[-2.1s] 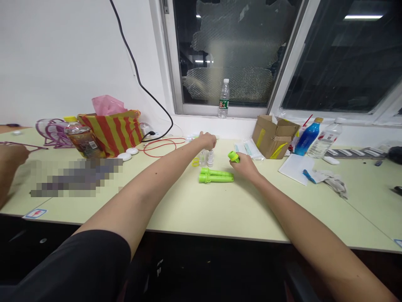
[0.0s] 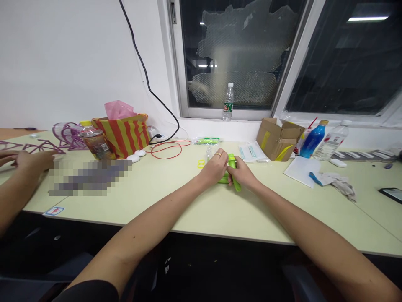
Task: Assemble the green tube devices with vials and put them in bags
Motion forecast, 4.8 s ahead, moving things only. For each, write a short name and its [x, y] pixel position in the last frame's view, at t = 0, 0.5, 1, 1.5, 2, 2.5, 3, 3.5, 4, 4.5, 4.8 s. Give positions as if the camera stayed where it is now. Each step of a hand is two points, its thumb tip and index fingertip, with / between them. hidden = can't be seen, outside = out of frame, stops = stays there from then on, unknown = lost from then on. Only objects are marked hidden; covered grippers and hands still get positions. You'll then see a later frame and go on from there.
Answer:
left hand: [224, 161]/[228, 164] [226, 164]/[226, 166] [224, 165]/[224, 163] [223, 163]/[229, 160] [230, 160]/[229, 155] [227, 163]/[234, 154] [228, 163]/[228, 156] [226, 161]/[229, 155] [229, 160]/[229, 151] [227, 161]/[228, 154] [224, 164]/[230, 159]

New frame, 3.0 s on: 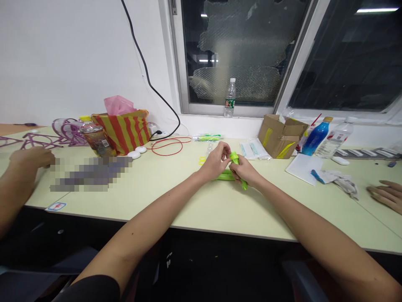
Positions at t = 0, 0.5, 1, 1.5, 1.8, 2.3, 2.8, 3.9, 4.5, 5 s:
green plastic tube: [239, 170] [238, 171] [240, 168] [239, 171] [238, 171] [237, 171] [238, 172] [239, 172] [239, 167] [250, 157]
left hand: [230, 160]/[230, 152] [228, 158]/[231, 152] [230, 157]/[231, 148] [228, 158]/[229, 151] [225, 161]/[231, 156] [223, 163]/[231, 153] [223, 159]/[231, 157] [227, 159]/[228, 161] [222, 151]/[223, 152] [221, 146]/[221, 148]
right hand: [230, 168]/[231, 162] [228, 168]/[230, 162] [230, 164]/[234, 160] [230, 168]/[232, 163] [228, 169]/[230, 163] [225, 165]/[231, 163] [226, 167]/[231, 164] [228, 171]/[232, 167] [227, 170]/[229, 164] [237, 154]/[237, 152]

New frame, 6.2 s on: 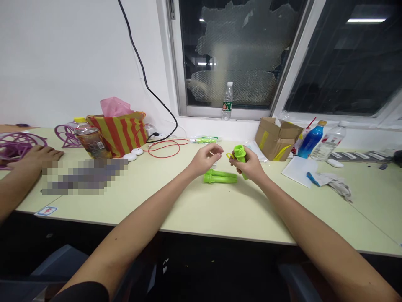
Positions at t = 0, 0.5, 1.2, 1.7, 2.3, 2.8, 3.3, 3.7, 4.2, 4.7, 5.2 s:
green plastic tube: [242, 160] [237, 160] [241, 162] [239, 162] [219, 178] [216, 188] [216, 186] stops
small yellow ring: [229, 155] [209, 155] [201, 158] stops
left hand: [221, 155]/[222, 152] [213, 151]/[214, 152] [199, 158]/[201, 159] [195, 155]/[199, 156] [187, 154]/[190, 153] [188, 156]/[191, 155] [188, 156]/[192, 155] [188, 156]/[192, 155] [188, 155]/[192, 154] [197, 144]/[199, 139] [207, 145]/[204, 138]
right hand: [230, 160]/[234, 156] [228, 164]/[228, 157] [234, 166]/[238, 164] [236, 167]/[234, 158] [223, 179]/[216, 172] [221, 190]/[219, 189] [223, 179]/[222, 180] [250, 159]/[248, 158] [247, 156]/[243, 154] [222, 149]/[219, 145] [225, 155]/[221, 151]

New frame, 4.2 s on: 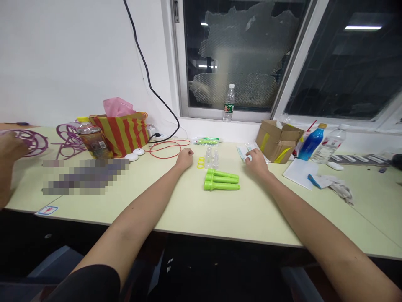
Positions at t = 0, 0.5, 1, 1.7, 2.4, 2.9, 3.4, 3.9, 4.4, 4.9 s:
green tube with vial: hidden [208, 141] [209, 142] [182, 153] [180, 159] [236, 157] [237, 155] [236, 153] [239, 152] [241, 152]
clear plastic bag: hidden hidden [212, 142] [186, 155] [184, 161] [242, 155] [240, 154] [238, 153] [238, 152] [242, 152]
bagged green tube: hidden [208, 138] [210, 138] [180, 149] [177, 157] [173, 164] stops
left hand: [189, 156]/[193, 155] [198, 145]/[200, 140] [208, 146]/[205, 139] [184, 159]/[174, 155] [178, 167]/[172, 164] [237, 166]/[233, 153] [223, 161]/[221, 153] [215, 157]/[214, 158] [206, 154]/[206, 154] [218, 155]/[219, 152]
right hand: [248, 158]/[244, 156] [223, 150]/[220, 147] [226, 156]/[222, 153] [228, 154]/[225, 153] [239, 164]/[235, 162] [241, 155]/[239, 157] [251, 148]/[250, 152] [248, 150]/[248, 151] [255, 147]/[254, 150] [256, 146]/[254, 150]

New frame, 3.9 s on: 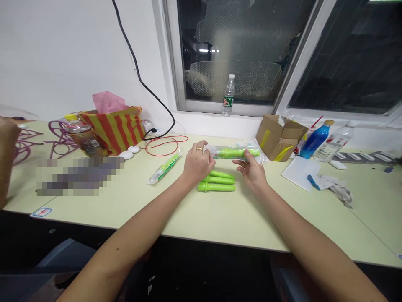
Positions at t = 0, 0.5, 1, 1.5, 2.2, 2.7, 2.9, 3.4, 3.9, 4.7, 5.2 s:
green tube with vial: [232, 154] [236, 152] [238, 152] [236, 156] [213, 147] [196, 136] [199, 138] [210, 144] [227, 153] [207, 142] [209, 145]
clear plastic bag: [235, 154] [234, 152] [238, 152] [238, 156] [237, 150] [255, 146] [256, 148] [252, 146] stops
small white and teal packet: hidden hidden hidden hidden hidden hidden hidden [241, 152] [233, 164] [233, 157] [243, 150]
left hand: [210, 158]/[209, 158] [201, 154]/[202, 154] [213, 155]/[214, 152] [219, 164]/[218, 159] [195, 142]/[193, 144] [175, 135]/[174, 139] [177, 136]/[176, 140] [188, 139]/[185, 142] [205, 143]/[203, 147] [183, 134]/[185, 139] [186, 136]/[187, 141]
right hand: [245, 151]/[245, 151] [252, 147]/[251, 150] [254, 146]/[252, 150] [253, 147]/[251, 153] [255, 149]/[255, 149] [269, 147]/[272, 150] [270, 148]/[271, 151] [256, 149]/[254, 151] [238, 157]/[238, 156] [234, 170]/[232, 170] [249, 157]/[246, 159]

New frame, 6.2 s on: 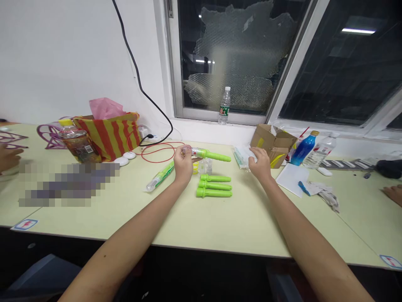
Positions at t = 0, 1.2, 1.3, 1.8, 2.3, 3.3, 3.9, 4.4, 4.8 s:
green plastic tube: [215, 186] [207, 184] [207, 185] [207, 188] [207, 188] [215, 189] stops
green plastic tube: [215, 179] [206, 178] [206, 178] [205, 181] [204, 181] [217, 182] stops
green tube with vial: [209, 154] [207, 154] [207, 156] [213, 171] [210, 169] [213, 160] [232, 166] [229, 169] [232, 160]
left hand: [190, 146]/[190, 148] [186, 146]/[187, 147] [185, 148]/[187, 150] [192, 160]/[193, 161] [190, 159]/[191, 159] [190, 151]/[190, 154] [216, 175]/[215, 166] [207, 174]/[206, 174] [209, 169]/[210, 168]
right hand: [251, 159]/[247, 151] [212, 199]/[207, 179] [211, 199]/[206, 180] [207, 204]/[205, 186] [206, 207]/[207, 185] [222, 193]/[218, 169] [240, 158]/[237, 164] [235, 163]/[227, 165] [243, 143]/[244, 151]

